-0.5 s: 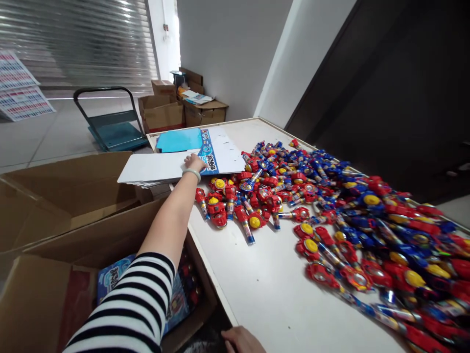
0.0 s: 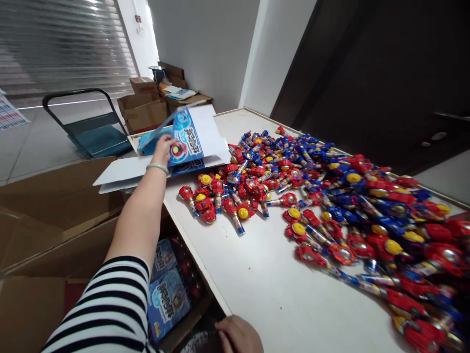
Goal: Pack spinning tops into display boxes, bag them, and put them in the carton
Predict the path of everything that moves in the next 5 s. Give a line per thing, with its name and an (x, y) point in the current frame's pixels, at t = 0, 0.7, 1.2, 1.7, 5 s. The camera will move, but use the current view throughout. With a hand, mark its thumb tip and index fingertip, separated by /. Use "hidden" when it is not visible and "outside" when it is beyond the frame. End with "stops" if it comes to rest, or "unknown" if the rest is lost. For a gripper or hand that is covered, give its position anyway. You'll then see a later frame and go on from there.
blue printed display box with white lid: (187, 139) (163, 84) (122, 73) (27, 47) outside
stack of flat display box blanks: (158, 170) (173, 167) (180, 175) hidden (220, 260)
left hand: (179, 132)/(170, 132) (164, 92)/(151, 95) unknown
right hand: (224, 328)/(217, 326) (202, 180)/(207, 177) (209, 175)/(210, 172) unknown

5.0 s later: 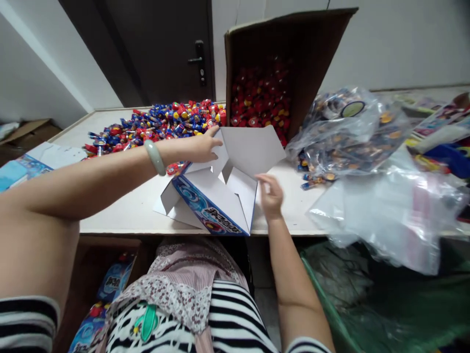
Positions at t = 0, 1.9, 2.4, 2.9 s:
blue printed display box with white lid: (219, 186) (227, 208) (213, 163) (211, 161)
light blue cardboard insert: (175, 208) (213, 158) (203, 170) (205, 170)
left hand: (215, 155)/(221, 143) (191, 201)/(195, 192) (146, 181)/(161, 182) (166, 174)/(176, 175)
right hand: (264, 171)/(257, 165) (276, 199)/(254, 199) (238, 180)/(235, 182) unknown

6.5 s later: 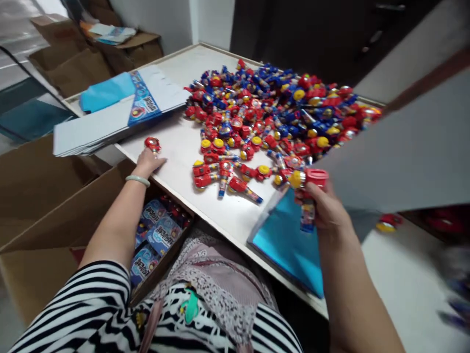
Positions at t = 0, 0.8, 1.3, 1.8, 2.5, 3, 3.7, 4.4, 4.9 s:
red spinning top with yellow cap: (310, 186) (349, 207) (316, 194) (318, 196) (321, 201) stops
red spinning top with yellow cap: (152, 147) (267, 187) (269, 192) (268, 193) (360, 232) (311, 217) (304, 211) (307, 214) (307, 214)
red spinning top with yellow cap: (242, 188) (242, 188) (242, 188) (242, 188) (246, 192) (239, 184) (239, 186) (321, 240) (307, 244)
red spinning top with yellow cap: (255, 172) (255, 172) (255, 172) (255, 172) (255, 172) (255, 172) (255, 172) (265, 175) (263, 172)
left hand: (170, 153)/(156, 149) (280, 219)/(266, 208) (274, 221)/(265, 210) (273, 221)/(264, 210) (261, 212)/(264, 198) (236, 192)/(243, 179) (246, 200)/(249, 172) (278, 181)/(273, 166) (263, 181)/(262, 167)
right hand: (308, 180)/(311, 173) (327, 206)/(372, 189) (309, 199)/(324, 184) unknown

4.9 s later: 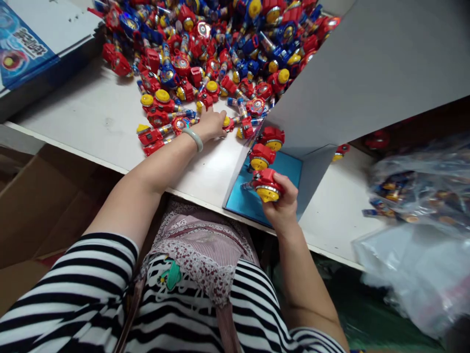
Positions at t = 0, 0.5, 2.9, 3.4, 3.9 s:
red spinning top with yellow cap: (267, 186) (258, 182) hidden hidden (274, 188)
red spinning top with yellow cap: (225, 125) (213, 104) hidden hidden hidden
left hand: (227, 135)/(223, 119) (218, 110)/(212, 89) unknown
right hand: (259, 192)/(274, 176) (259, 191)/(266, 169) unknown

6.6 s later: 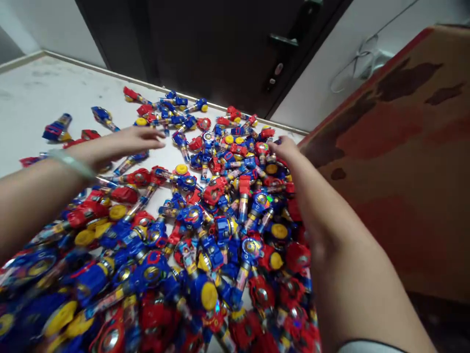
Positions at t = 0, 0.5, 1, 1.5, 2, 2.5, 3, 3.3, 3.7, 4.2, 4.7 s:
heap of red and blue spinning tops: (176, 235) (224, 200) (194, 235) (149, 325) outside (110, 351) stops
left hand: (164, 147)/(164, 141) (221, 138)/(207, 131) (200, 182)/(202, 175) (98, 332)/(137, 300) outside unknown
right hand: (265, 142)/(272, 137) (253, 140)/(262, 135) unknown

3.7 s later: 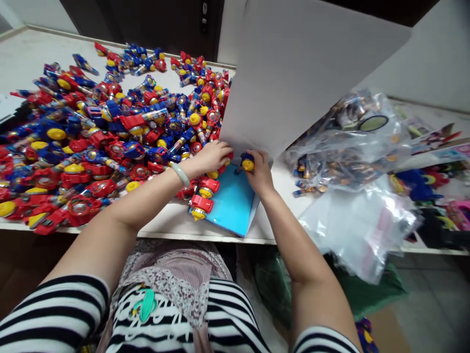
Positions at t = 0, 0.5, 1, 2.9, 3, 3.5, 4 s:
blue spinning top with yellow cap: hidden hidden hidden (132, 146) (135, 146) (155, 157) (286, 172)
left hand: (228, 157)/(234, 150) (227, 157)/(231, 151) (226, 157)/(231, 150) (126, 150)/(126, 136) (139, 157)/(139, 135) (162, 169)/(164, 135) (204, 208)/(213, 191)
right hand: (246, 168)/(245, 150) (249, 166)/(243, 149) (244, 166)/(238, 149) (255, 196)/(257, 184) unknown

